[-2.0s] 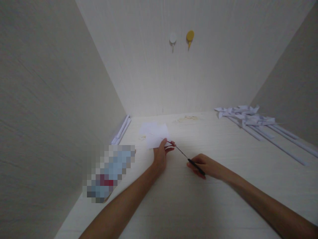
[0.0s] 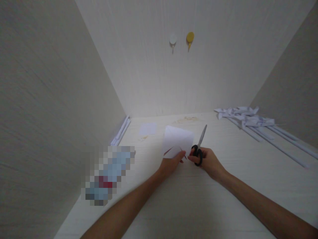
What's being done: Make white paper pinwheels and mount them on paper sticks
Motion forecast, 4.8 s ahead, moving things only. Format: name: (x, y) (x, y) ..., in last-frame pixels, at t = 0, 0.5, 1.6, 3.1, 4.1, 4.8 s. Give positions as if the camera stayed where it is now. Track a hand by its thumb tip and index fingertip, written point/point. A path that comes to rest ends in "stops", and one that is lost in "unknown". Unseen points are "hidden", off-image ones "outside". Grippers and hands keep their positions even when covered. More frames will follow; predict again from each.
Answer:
black-handled scissors: (198, 147) (198, 148) (199, 149) (204, 142) (196, 148) (196, 151)
left hand: (184, 151)/(184, 159) (184, 152)/(184, 158) (185, 153)/(184, 156) (164, 139)/(174, 142) (177, 143)/(172, 137) (181, 146)/(177, 142)
right hand: (187, 157)/(190, 157) (188, 159)/(191, 157) (188, 161)/(189, 158) (193, 150)/(194, 147) (185, 157)/(187, 155) (184, 161)/(187, 158)

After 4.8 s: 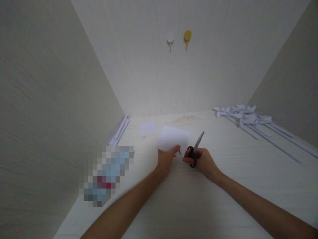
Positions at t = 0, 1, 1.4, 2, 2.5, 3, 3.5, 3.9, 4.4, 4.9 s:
white paper square with diagonal cuts: (173, 139) (174, 140) (175, 140) (176, 142) (159, 140) (157, 139) (156, 139) (156, 139) (158, 139) (175, 143)
black-handled scissors: (194, 149) (193, 152) (194, 151) (195, 150) (186, 156) (186, 160) (186, 160) (186, 160) (187, 154) (197, 144)
left hand: (179, 145)/(175, 141) (180, 145)/(177, 142) (181, 147)/(179, 143) (183, 149)/(181, 148) (167, 139)/(167, 140) (166, 138)/(166, 140) (166, 138)/(166, 139) (166, 138)/(165, 139) (166, 138)/(167, 141) (183, 150)/(184, 154)
right hand: (182, 160)/(186, 157) (182, 161)/(186, 159) (183, 157)/(186, 159) (183, 154)/(187, 159) (182, 162)/(192, 168) (182, 165)/(194, 173) (182, 165)/(194, 173) (182, 164)/(195, 173) (183, 161)/(193, 169) (186, 153)/(189, 153)

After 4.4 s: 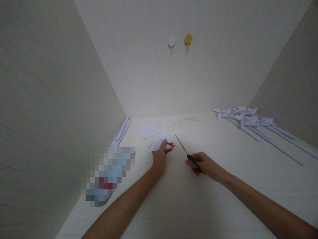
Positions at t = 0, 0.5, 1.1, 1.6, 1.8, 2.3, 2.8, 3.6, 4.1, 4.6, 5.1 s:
white paper square with diagonal cuts: (159, 140) (177, 144) (177, 143) (177, 144) (178, 144) (179, 143) (179, 145) (174, 141) (175, 144) (182, 149) (182, 150)
black-handled scissors: (188, 155) (198, 146) (196, 147) (197, 147) (197, 147) (195, 146) (205, 140) (206, 134) (210, 139) stops
left hand: (168, 139)/(169, 142) (184, 151)/(185, 155) (184, 151)/(183, 156) (184, 151)/(184, 156) (185, 152)/(184, 156) (170, 141)/(173, 142) (179, 146)/(176, 143) (173, 143)/(171, 142) (174, 144)/(172, 143) (181, 150)/(178, 148) (180, 150)/(178, 148)
right hand: (184, 162)/(195, 170) (188, 154)/(190, 154) (187, 161)/(190, 156) (187, 160)/(192, 157) (187, 159)/(191, 157) (187, 157)/(191, 156) (194, 147)/(195, 144) (206, 141)/(207, 140) (216, 143)/(216, 140) (213, 142)/(213, 141) (192, 150)/(196, 158)

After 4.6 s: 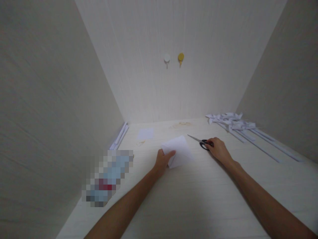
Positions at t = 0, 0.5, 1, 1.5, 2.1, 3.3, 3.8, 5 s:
white paper square with diagonal cuts: (177, 151) (177, 151) (176, 150) (173, 148) (177, 174) (171, 147) (172, 149) (174, 151)
left hand: (176, 152)/(175, 150) (176, 151)/(175, 150) (176, 151)/(173, 149) (173, 148)/(170, 144) (173, 172)/(182, 165) (170, 146)/(165, 145) (172, 148)/(171, 148) (173, 151)/(174, 153)
right hand: (206, 144)/(206, 143) (186, 151)/(191, 159) (185, 154)/(194, 164) (191, 148)/(196, 162) (145, 139)/(145, 139) (183, 148)/(179, 147) (180, 150)/(180, 150) (175, 150)/(176, 152)

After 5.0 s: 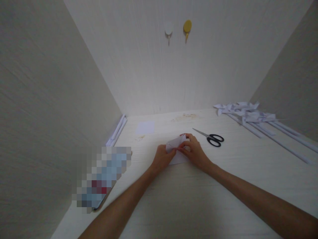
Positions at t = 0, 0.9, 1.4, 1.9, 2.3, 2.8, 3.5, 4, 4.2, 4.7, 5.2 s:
white paper square with diagonal cuts: (176, 149) (169, 142) (169, 139) (170, 139) (172, 140) (172, 139) (174, 140) (174, 140) (173, 139) (178, 149) (180, 151)
left hand: (176, 148)/(177, 151) (170, 142)/(169, 144) (171, 142)/(172, 140) (174, 143)/(175, 141) (175, 143)/(176, 143) (176, 144)/(176, 144) (176, 145)/(174, 142) (175, 145)/(172, 136) (177, 145)/(176, 143) (178, 152)/(172, 136) (179, 153)/(172, 139)
right hand: (178, 148)/(179, 149) (184, 146)/(182, 144) (176, 151)/(176, 152) (178, 145)/(181, 148) (178, 143)/(180, 147) (177, 145)/(178, 148) (177, 147)/(184, 140) (178, 146)/(187, 138) (179, 146)/(187, 137) (183, 154)/(183, 140) (196, 156)/(184, 140)

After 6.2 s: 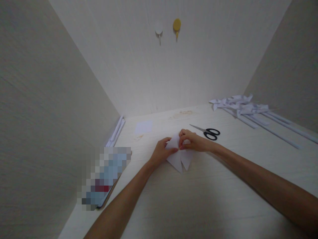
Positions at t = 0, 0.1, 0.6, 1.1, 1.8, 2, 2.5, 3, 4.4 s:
white paper square with diagonal cuts: (179, 152) (179, 152) (178, 152) (173, 144) (171, 142) (171, 142) (172, 142) (173, 141) (167, 137)
left hand: (178, 150)/(177, 143) (178, 150)/(176, 142) (177, 152)/(172, 136) (173, 144)/(166, 134) (171, 142)/(162, 132) (172, 142)/(163, 133) (173, 142)/(164, 133) (173, 141)/(164, 133) (163, 137)/(153, 131)
right hand: (180, 149)/(180, 149) (180, 149)/(180, 149) (179, 147)/(180, 148) (183, 134)/(178, 134) (174, 142)/(175, 143) (175, 140)/(176, 142) (175, 140)/(177, 142) (176, 141)/(181, 133) (181, 140)/(182, 139)

